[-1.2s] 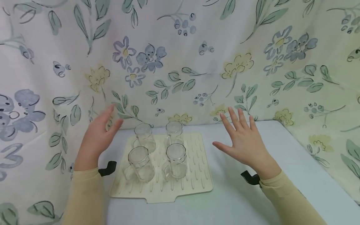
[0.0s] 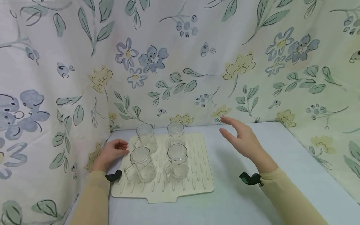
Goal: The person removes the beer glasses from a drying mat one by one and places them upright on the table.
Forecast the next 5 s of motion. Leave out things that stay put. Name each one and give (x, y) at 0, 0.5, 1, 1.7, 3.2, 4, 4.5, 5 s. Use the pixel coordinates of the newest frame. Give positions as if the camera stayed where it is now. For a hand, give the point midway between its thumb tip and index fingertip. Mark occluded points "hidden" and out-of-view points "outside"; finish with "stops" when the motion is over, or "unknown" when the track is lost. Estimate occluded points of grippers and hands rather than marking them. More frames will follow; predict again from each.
clear glass beer mug: (176, 134) (176, 134) (176, 134) (176, 134) (181, 120) (190, 117) (205, 117) (217, 125)
right hand: (221, 123) (203, 123) (184, 126) (176, 135) (180, 125) (189, 121) (202, 122) (214, 128)

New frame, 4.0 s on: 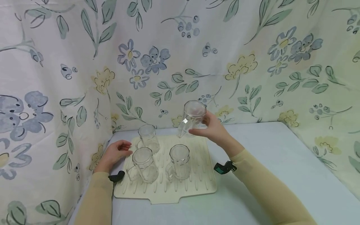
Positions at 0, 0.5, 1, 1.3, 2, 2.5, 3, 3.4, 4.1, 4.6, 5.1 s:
clear glass beer mug: (192, 117) (207, 118) (219, 125) (224, 127) (226, 127) (225, 128) (222, 131) (215, 140) (202, 158) (197, 165) (197, 171)
left hand: (130, 149) (130, 149) (130, 150) (130, 149) (129, 148) (119, 130) (128, 118) (142, 123) (178, 147) (198, 166) (203, 173)
right hand: (191, 122) (204, 122) (216, 128) (221, 129) (223, 129) (223, 131) (220, 134) (213, 144) (202, 161) (199, 169) (197, 172)

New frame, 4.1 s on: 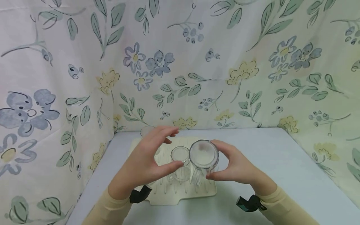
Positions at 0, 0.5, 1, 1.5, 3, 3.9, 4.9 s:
clear glass beer mug: (203, 160) (199, 167) (198, 171) (198, 172) (196, 153) (201, 154) (208, 150)
left hand: (181, 148) (200, 167) (204, 174) (202, 174) (189, 158) (192, 161) (192, 158)
right hand: (203, 163) (200, 171) (198, 173) (199, 173) (209, 154) (209, 164) (222, 162)

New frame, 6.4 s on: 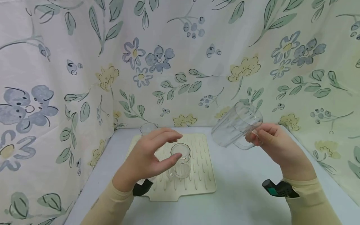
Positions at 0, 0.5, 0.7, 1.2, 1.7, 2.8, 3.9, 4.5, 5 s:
clear glass beer mug: (236, 126) (241, 121) (245, 120) (252, 117) (257, 116) (260, 126) (258, 135) stops
left hand: (181, 147) (148, 127) (134, 119) (121, 114) (119, 123) (127, 139) stops
right hand: (255, 138) (256, 132) (258, 129) (262, 127) (264, 127) (265, 135) (263, 141) stops

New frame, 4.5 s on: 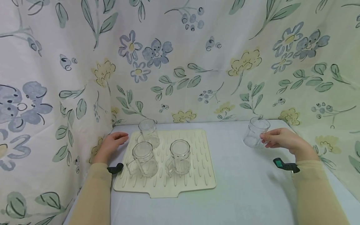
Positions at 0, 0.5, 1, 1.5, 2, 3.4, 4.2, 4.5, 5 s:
clear glass beer mug: (181, 157) (181, 157) (181, 157) (181, 157) (181, 157) (181, 157) (180, 156) (182, 150) (189, 140)
right hand: (262, 138) (264, 138) (275, 126) (230, 124) (193, 146) (178, 157) (176, 156) (179, 152) (184, 142)

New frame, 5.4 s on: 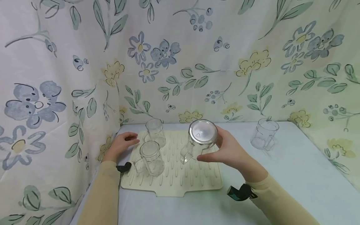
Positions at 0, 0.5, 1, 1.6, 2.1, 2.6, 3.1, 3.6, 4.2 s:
clear glass beer mug: (200, 141) (209, 141) (212, 140) (211, 141) (208, 141) (205, 142) (200, 147) (199, 149) (197, 155)
left hand: (137, 138) (137, 138) (133, 133) (123, 115) (136, 109) (159, 120) (180, 136) (193, 147) (200, 156)
right hand: (197, 143) (204, 144) (207, 142) (208, 142) (205, 144) (203, 146) (198, 151) (196, 155) (195, 159)

